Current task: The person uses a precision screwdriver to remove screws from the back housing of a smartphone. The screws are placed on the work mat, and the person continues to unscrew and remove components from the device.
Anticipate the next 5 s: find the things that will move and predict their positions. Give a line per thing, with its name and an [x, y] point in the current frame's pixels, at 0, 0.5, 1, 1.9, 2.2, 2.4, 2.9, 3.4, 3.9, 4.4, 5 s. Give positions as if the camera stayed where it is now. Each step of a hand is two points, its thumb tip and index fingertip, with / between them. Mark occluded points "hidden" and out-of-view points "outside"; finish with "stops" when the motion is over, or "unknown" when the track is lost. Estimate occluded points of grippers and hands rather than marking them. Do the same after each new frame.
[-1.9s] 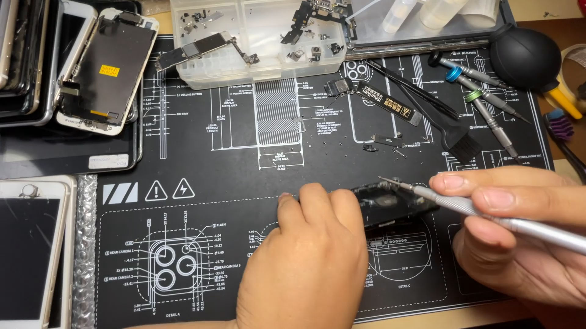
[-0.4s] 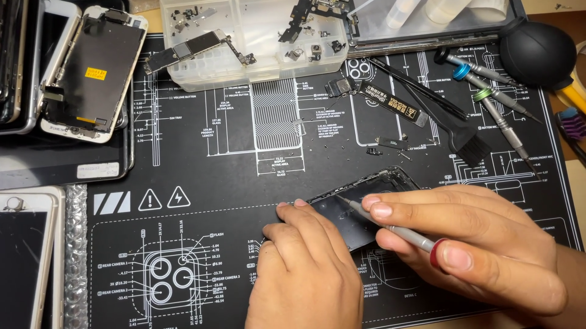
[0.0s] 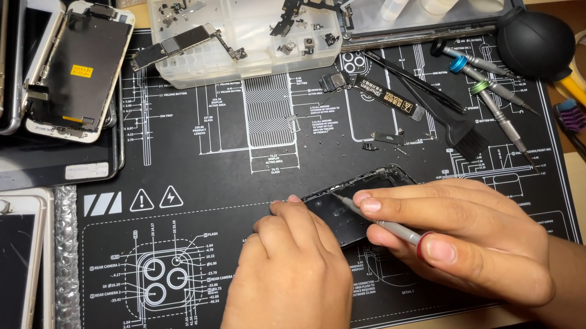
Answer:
silver precision screwdriver with red cap: [385, 225] [385, 222] [380, 221] [382, 222] [383, 214] [416, 170] [396, 116] [396, 112] [392, 116] [393, 111] [395, 108]
left hand: [300, 227]/[293, 196] [284, 237]/[288, 239] [278, 246]/[282, 246] [280, 252]/[282, 262] [285, 254]/[285, 264] [280, 258]/[284, 267] [277, 260]/[280, 268] [280, 259]/[279, 264] [283, 254]/[283, 258] stops
right hand: [378, 233]/[428, 242] [375, 233]/[417, 242] [377, 236]/[392, 232] [397, 249]/[371, 208] [369, 222]/[377, 205] [407, 182]/[481, 132] [390, 101]/[444, 65] [389, 95]/[439, 64] [383, 93]/[432, 66] [388, 88]/[427, 58] [390, 85]/[435, 56]

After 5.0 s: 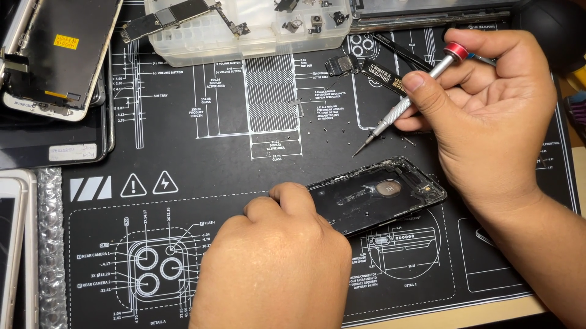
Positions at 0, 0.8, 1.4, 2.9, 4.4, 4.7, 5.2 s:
silver precision screwdriver with red cap: [410, 100] [424, 200] [398, 211] [374, 244] [367, 242] stops
left hand: [290, 249]/[289, 249] [283, 246]/[285, 263] [289, 248]/[287, 264] [301, 248]/[293, 261] [297, 242]/[293, 257] [296, 244]/[293, 260] [297, 241]/[295, 255]
right hand: [406, 74]/[457, 45] [421, 216]/[501, 200] [397, 229]/[441, 222] [407, 291]/[383, 238] [387, 294]/[376, 234] [385, 292]/[383, 235] [377, 283]/[372, 232]

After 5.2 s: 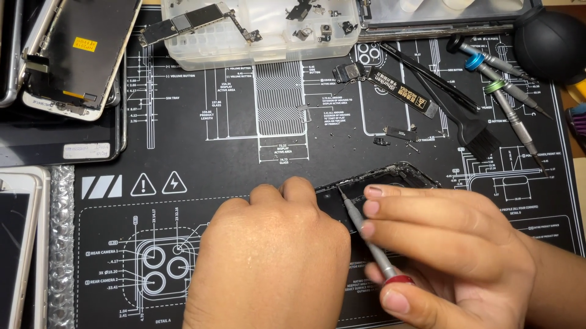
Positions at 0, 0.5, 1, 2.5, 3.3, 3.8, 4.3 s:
silver precision screwdriver with red cap: [371, 241] [370, 241] [370, 235] [409, 171] [409, 172] [406, 206] [398, 227]
right hand: [382, 284]/[378, 233] [381, 286]/[374, 228] [386, 281]/[371, 221] [406, 181]/[465, 137] [406, 180]/[466, 135] [404, 210]/[454, 223] [432, 265]/[398, 214]

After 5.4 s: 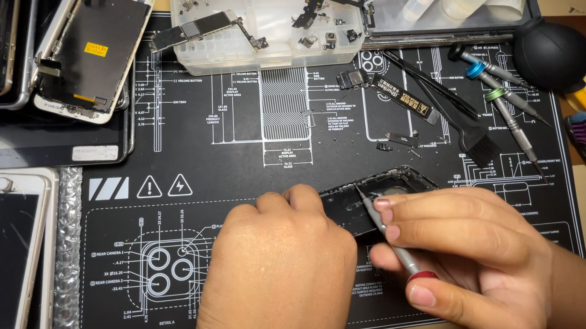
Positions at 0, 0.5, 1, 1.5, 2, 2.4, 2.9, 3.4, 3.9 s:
silver precision screwdriver with red cap: [392, 238] [385, 238] [379, 246] [378, 249] [384, 236] [387, 230] [428, 197] [427, 124] [424, 122]
left hand: [310, 246]/[303, 258] [311, 240]/[304, 234] [309, 235]/[303, 232] [316, 228]/[301, 233] [313, 238]/[306, 239] [313, 239]/[309, 234] [311, 244]/[306, 235] [305, 244]/[302, 236] [305, 245]/[300, 237]
right hand: [400, 275]/[400, 239] [405, 295]/[402, 282] [375, 277]/[384, 303] [388, 305]/[385, 298] [396, 271]/[400, 265] [408, 263]/[383, 213] [418, 207]/[498, 194] [413, 131]/[433, 108] [411, 127]/[430, 110]

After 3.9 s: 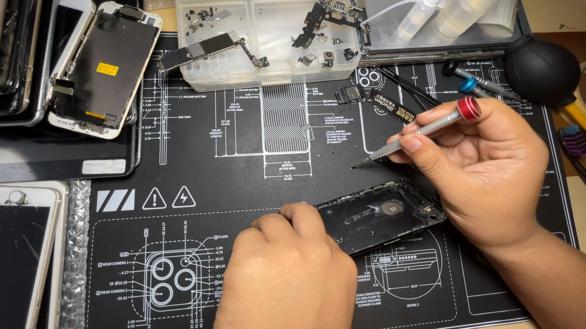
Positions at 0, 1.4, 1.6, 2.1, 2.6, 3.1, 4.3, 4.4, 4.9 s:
silver precision screwdriver with red cap: [419, 134] [417, 183] [415, 198] [408, 232] [429, 227] [490, 179] [446, 107] [440, 110] [424, 117]
left hand: [305, 253]/[300, 245] [306, 247]/[301, 239] [316, 241]/[297, 233] [318, 236]/[296, 207] [311, 229]/[295, 208] [307, 225]/[296, 216] [312, 227]/[294, 215] [311, 227]/[295, 219] [313, 227]/[294, 211]
right hand: [407, 138]/[424, 122] [393, 185]/[374, 182] [391, 199]/[360, 182] [391, 230]/[366, 207] [405, 216]/[372, 192] [481, 165]/[431, 160] [418, 121]/[499, 58] [417, 122]/[493, 63] [409, 127]/[470, 72]

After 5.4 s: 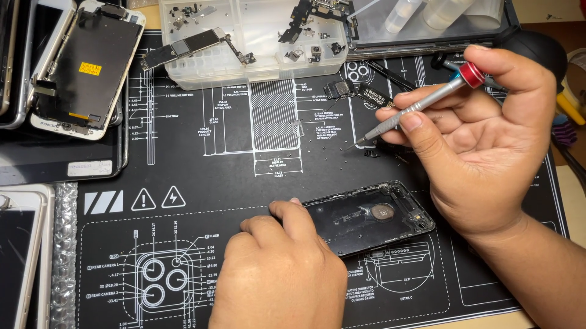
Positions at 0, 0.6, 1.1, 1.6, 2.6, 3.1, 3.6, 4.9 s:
silver precision screwdriver with red cap: [418, 106] [415, 98] [417, 102] [413, 114] [409, 106] [408, 105] [403, 106] [440, 102]
right hand: [407, 116]/[472, 64] [414, 98]/[475, 54] [411, 107]/[467, 56] [410, 115]/[464, 62] [410, 106]/[473, 69] [414, 101]/[472, 74] [406, 103]/[463, 77] [451, 95]/[515, 56]

